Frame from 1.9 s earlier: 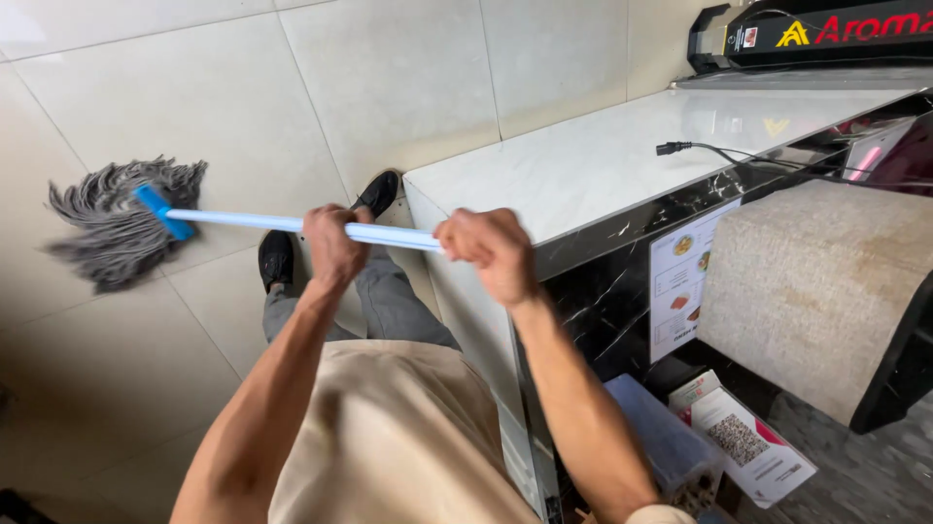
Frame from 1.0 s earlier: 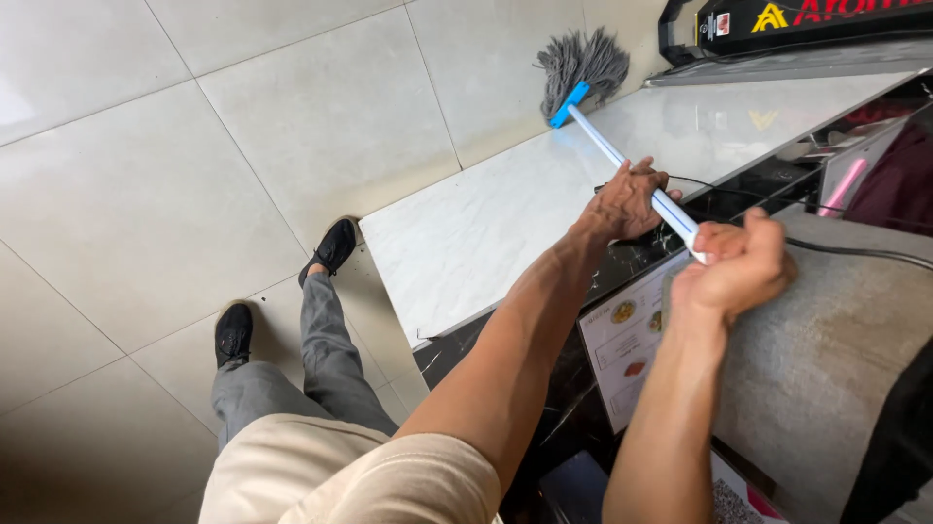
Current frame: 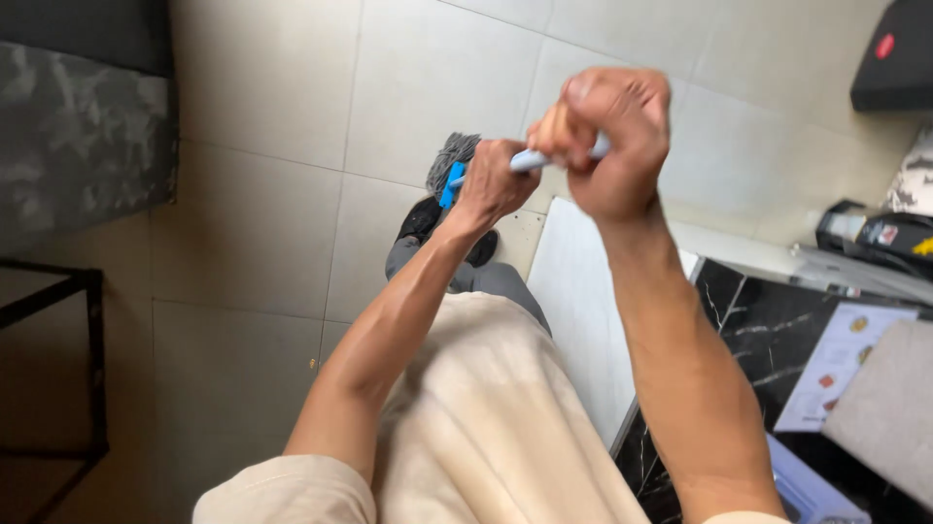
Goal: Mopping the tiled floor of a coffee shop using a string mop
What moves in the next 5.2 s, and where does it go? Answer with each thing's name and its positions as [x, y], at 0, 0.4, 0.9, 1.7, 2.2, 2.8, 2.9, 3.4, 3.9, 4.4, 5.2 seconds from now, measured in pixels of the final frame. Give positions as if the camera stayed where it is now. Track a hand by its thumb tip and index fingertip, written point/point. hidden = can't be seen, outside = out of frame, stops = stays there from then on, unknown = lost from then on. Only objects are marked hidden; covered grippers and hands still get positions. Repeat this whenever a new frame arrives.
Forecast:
string mop with light blue handle and grey head: [461, 180] [397, 233] [592, 283] [212, 258] [451, 339] [580, 376] [588, 396] [538, 433] [361, 339] [500, 427] [196, 412]
left hand: [537, 159]/[514, 177] [471, 213]/[468, 248] [678, 337]/[657, 339] [348, 295]/[348, 293] [530, 401]/[531, 393] [574, 459]/[573, 465] [587, 483]/[588, 489] [551, 505]/[548, 503] [411, 385]/[403, 377] [581, 513]/[570, 512] [293, 432]/[299, 411]
right hand: [572, 97]/[581, 165] [528, 290]/[558, 319] [817, 423]/[804, 471] [366, 358]/[368, 389] [599, 500]/outside outside outside outside [426, 462]/[422, 438] outside [302, 517]/[291, 493]

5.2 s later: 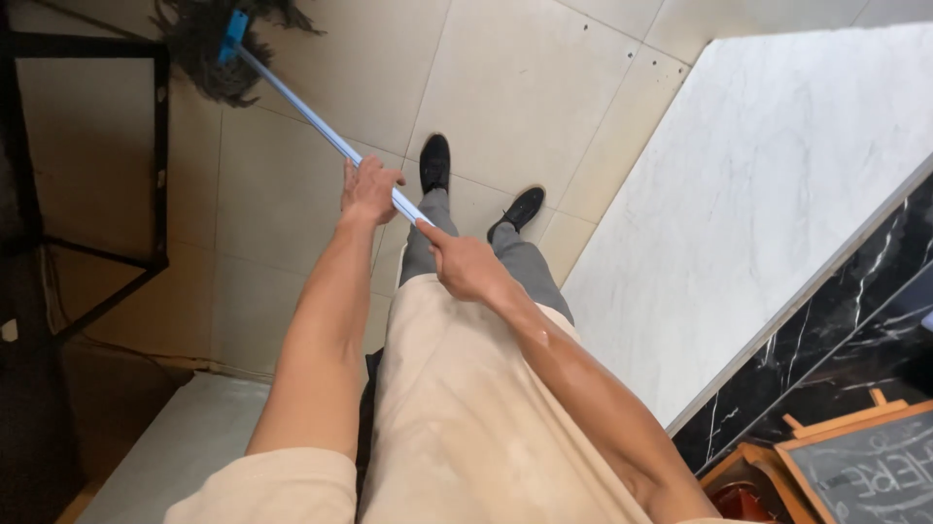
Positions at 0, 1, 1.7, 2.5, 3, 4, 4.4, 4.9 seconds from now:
string mop with light blue handle and grey head: [309, 114] [631, 245] [335, 188] [562, 247] [157, 174] outside outside outside
left hand: [399, 207]/[407, 185] [662, 317]/[669, 309] [435, 238]/[445, 216] [641, 327]/[637, 325] [320, 214]/[312, 203] [140, 113]/[143, 102] [53, 122]/[72, 113] [3, 68]/[7, 82]
right hand: [443, 249]/[425, 227] [741, 417]/[736, 400] [472, 315]/[460, 287] [682, 422]/[691, 420] [278, 306]/[280, 278] [28, 214]/[59, 171] outside outside

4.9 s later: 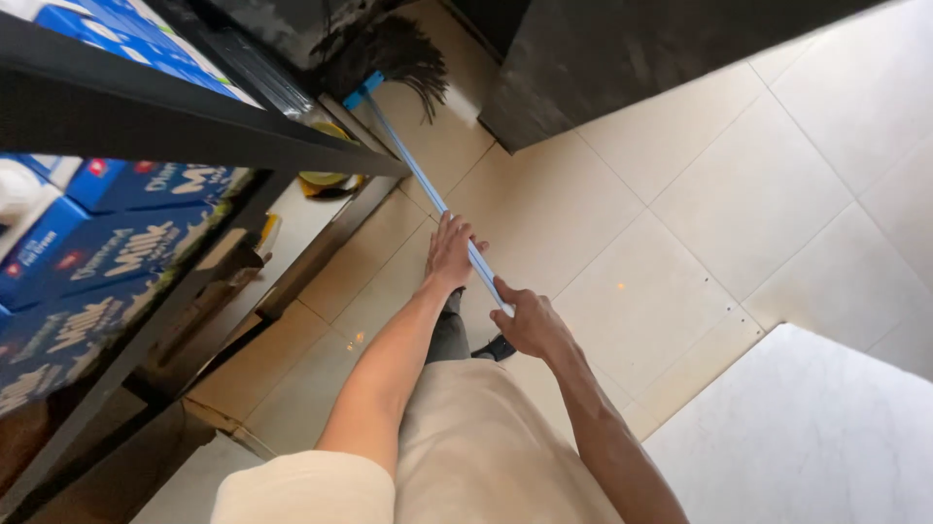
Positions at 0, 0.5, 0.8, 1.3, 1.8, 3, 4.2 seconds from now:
string mop with light blue handle and grey head: [415, 172] [545, 299] [507, 250] [497, 196] [412, 144] [439, 189] [418, 139]
left hand: [492, 247]/[474, 248] [601, 406]/[599, 391] [582, 341]/[564, 334] [557, 295]/[560, 294] [489, 242]/[481, 246] [505, 287]/[503, 295] [471, 228]/[468, 232]
right hand: [497, 318]/[495, 286] [664, 487]/[656, 473] [613, 416]/[609, 398] [619, 342]/[616, 334] [509, 290]/[513, 278] unknown

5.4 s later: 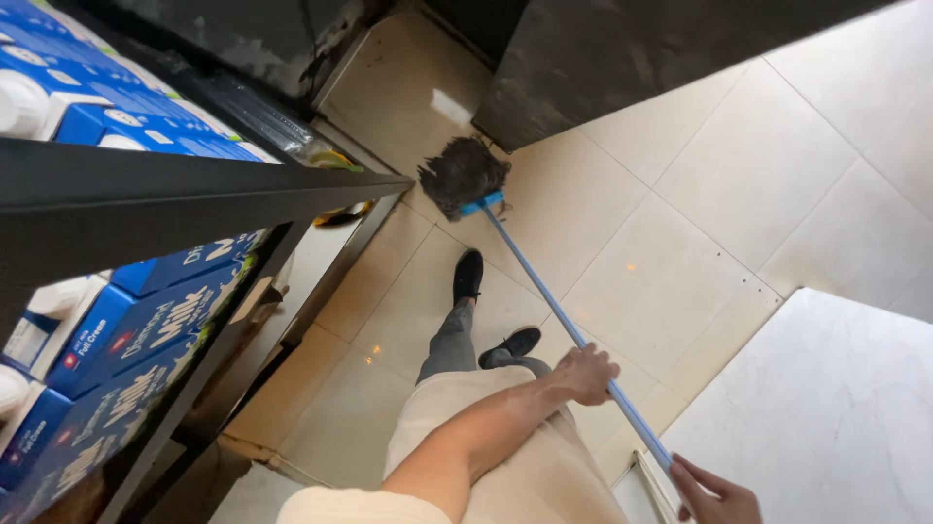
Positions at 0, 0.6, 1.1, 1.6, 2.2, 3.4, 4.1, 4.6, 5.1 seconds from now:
string mop with light blue handle and grey head: [539, 285] [502, 248] [716, 522] [658, 453] [559, 333] outside [799, 495] [622, 367] [509, 324]
left hand: [614, 393]/[611, 376] [525, 331]/[521, 278] outside outside [577, 376]/[565, 363] outside outside [671, 430]/[672, 425] [570, 415]/[594, 387]

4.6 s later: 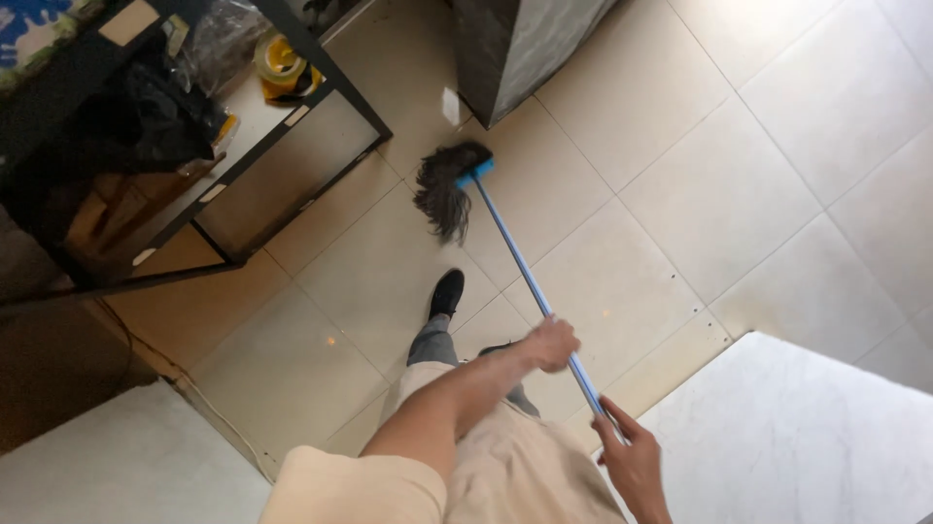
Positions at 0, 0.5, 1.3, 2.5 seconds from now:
string mop with light blue handle and grey head: [520, 262] [423, 202] [453, 204] [313, 230]
left hand: [561, 349]/[567, 351] [463, 309]/[495, 290] [417, 317]/[417, 293] [393, 253]/[388, 245]
right hand: [599, 414]/[597, 396] [490, 358]/[497, 337] [537, 353]/[539, 333] [390, 248]/[393, 246]

